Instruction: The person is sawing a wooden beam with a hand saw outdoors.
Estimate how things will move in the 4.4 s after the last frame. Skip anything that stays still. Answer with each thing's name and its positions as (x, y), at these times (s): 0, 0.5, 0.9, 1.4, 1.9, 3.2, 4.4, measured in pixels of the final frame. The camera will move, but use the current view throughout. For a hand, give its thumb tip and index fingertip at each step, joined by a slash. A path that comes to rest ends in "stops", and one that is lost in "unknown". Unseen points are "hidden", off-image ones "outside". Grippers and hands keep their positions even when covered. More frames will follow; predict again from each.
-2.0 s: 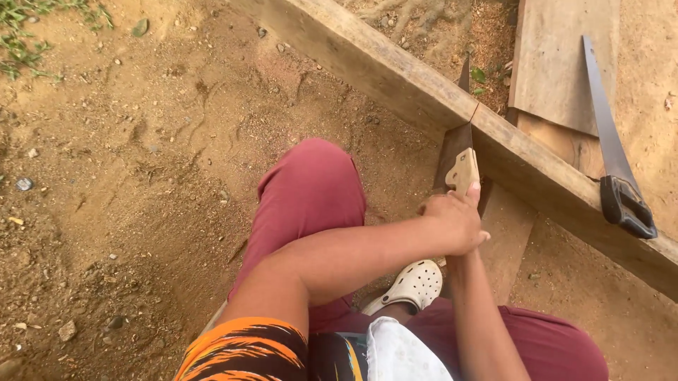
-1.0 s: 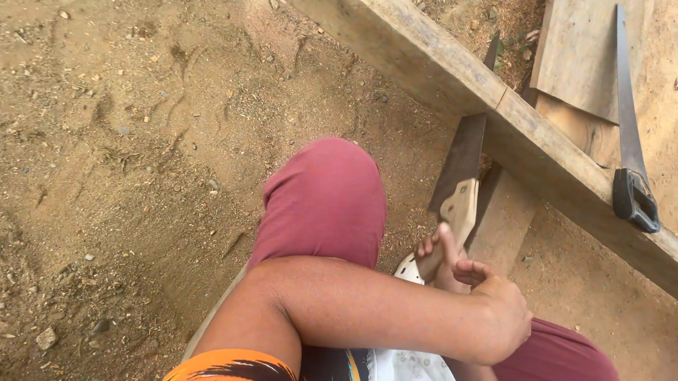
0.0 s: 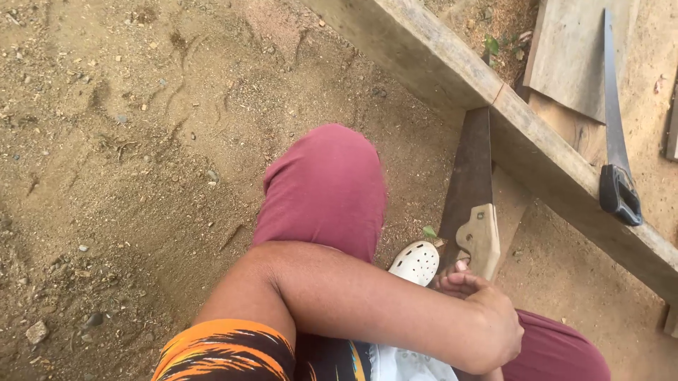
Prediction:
hand saw with wooden handle: (470, 196) (478, 130) (448, 208) (458, 146) (443, 205) (464, 158) (452, 180)
left hand: (452, 293)/(447, 288) (461, 338)/(454, 310) (478, 349)/(458, 317) (475, 330)/(440, 295) (442, 327)/(444, 305) (472, 336)/(444, 307) (459, 354)/(447, 316)
right hand: (468, 277)/(459, 279) (470, 153)/(471, 158) (462, 283)/(448, 285) (437, 187)/(439, 186) (439, 254)/(436, 259) (448, 209)/(449, 206) (435, 234)/(430, 248)

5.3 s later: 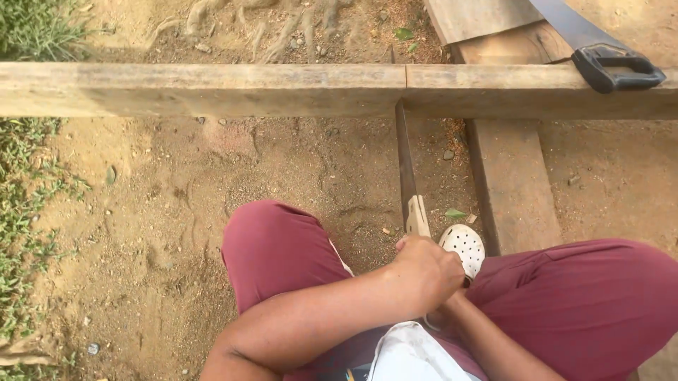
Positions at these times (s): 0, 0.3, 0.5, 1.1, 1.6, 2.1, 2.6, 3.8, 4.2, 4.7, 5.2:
hand saw with wooden handle: (410, 185) (412, 184) (412, 184) (411, 180) (412, 174) (408, 132) (411, 171) (416, 139) (413, 108) (415, 110) (416, 137)
left hand: (428, 287)/(430, 274) (432, 270)/(429, 263) (441, 265)/(420, 255) (428, 248)/(406, 243) (422, 242)/(411, 243) (410, 196)/(401, 192) (422, 239)/(408, 233) (421, 213)/(410, 197) (418, 166)/(410, 158) (418, 172)/(408, 161) (421, 208)/(411, 198)
right hand: (416, 263)/(408, 267) (404, 259)/(404, 251) (399, 261)/(399, 269) (403, 258)/(405, 252) (395, 274)/(400, 248) (411, 275)/(426, 241) (397, 347)/(403, 344) (341, 358)/(345, 351) (363, 344)/(364, 332) (367, 334)/(359, 315) (367, 347)/(369, 341)

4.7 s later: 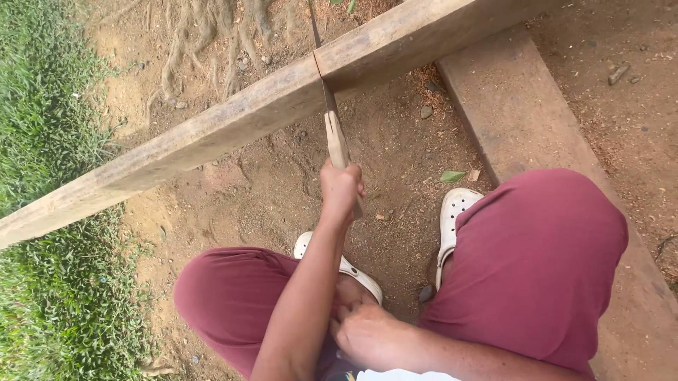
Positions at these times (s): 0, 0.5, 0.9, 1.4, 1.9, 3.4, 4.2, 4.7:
hand saw with wooden handle: (331, 108) (340, 138) (332, 136) (321, 107) (326, 107) (333, 146) (330, 116) (335, 136)
left hand: (359, 170)/(353, 158) (368, 211)/(362, 199) (362, 202)/(354, 192) (350, 165)/(342, 153) (353, 165)/(349, 160) (360, 214)/(353, 206) (356, 183)/(345, 168) (361, 203)/(352, 192)
right hand: (346, 344)/(340, 325) (358, 351)/(363, 344) (351, 349)/(356, 340) (348, 344)/(338, 325) (354, 353)/(356, 346) (357, 353)/(358, 342) (348, 340)/(340, 319) (350, 356)/(351, 343)

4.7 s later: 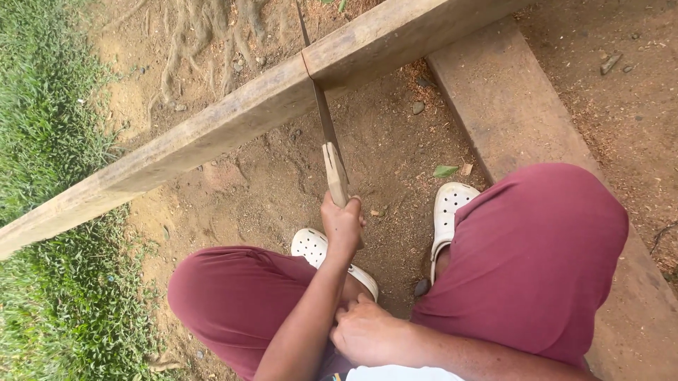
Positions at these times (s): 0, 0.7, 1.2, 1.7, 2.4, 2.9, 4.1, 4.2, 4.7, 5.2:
hand saw with wooden handle: (329, 135) (324, 128) (332, 150) (326, 152) (327, 134) (329, 135) (327, 137) (328, 150) (324, 141) (316, 108)
left hand: (356, 201)/(348, 191) (353, 193)/(341, 177) (357, 212)/(352, 203) (351, 222)/(350, 212) (354, 199)/(348, 188) (351, 202)/(348, 191) (353, 200)/(349, 196) (355, 209)/(351, 204) (349, 204)/(348, 200) (343, 160)/(340, 159)
right hand: (348, 352)/(348, 339) (343, 352)/(340, 322) (342, 358)/(350, 342) (347, 349)/(349, 330) (344, 348)/(342, 318) (345, 351)/(346, 319) (347, 346)/(344, 322) (348, 355)/(350, 329) (350, 348)/(342, 318) (346, 348)/(339, 317)

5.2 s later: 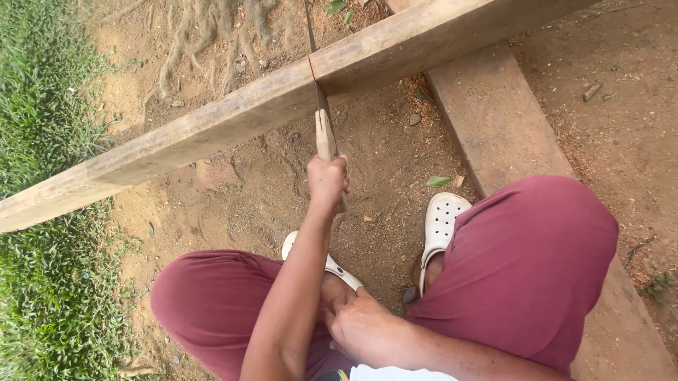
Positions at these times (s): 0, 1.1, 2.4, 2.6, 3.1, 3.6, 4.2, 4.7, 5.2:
hand saw with wooden handle: (322, 108) (322, 103) (322, 133) (325, 130) (321, 135) (334, 139) (352, 167) (339, 169) (355, 188)
left hand: (345, 162)/(342, 160) (342, 159)/(338, 158) (367, 187)/(359, 182) (364, 181)/(363, 182) (359, 197)/(358, 192) (216, 302)/(191, 278) (286, 213)/(280, 196) (303, 217)/(295, 208) (281, 204)/(275, 191)
right hand: (337, 348)/(331, 317) (338, 341)/(337, 309) (368, 213)/(377, 188) (368, 213)/(372, 190) (378, 192)/(374, 180) (354, 212)/(370, 194) (373, 233)/(378, 225) (357, 228)/(362, 222) (386, 277)/(393, 269)

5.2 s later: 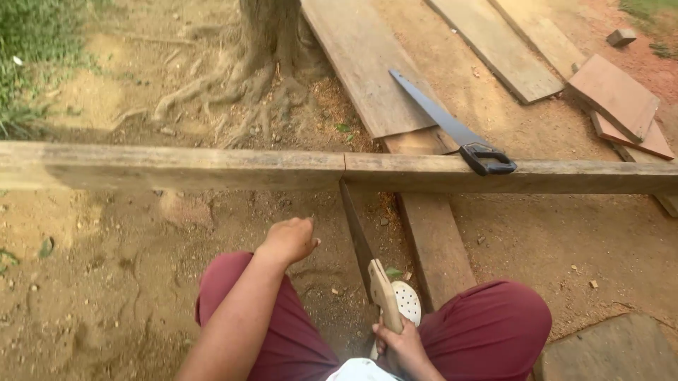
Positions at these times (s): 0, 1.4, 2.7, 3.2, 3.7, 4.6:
hand saw with wooden handle: (366, 252) (353, 178) (364, 236) (354, 190) (357, 234) (357, 241)
left hand: (319, 242)/(306, 230) (311, 225)/(309, 222) (318, 220)/(314, 216) (315, 218)/(312, 219) stops
right hand: (375, 328)/(379, 322) (350, 198)/(355, 202) (380, 290)/(383, 295) (355, 227)/(359, 229) (365, 290)/(367, 292) (367, 297)/(373, 304)

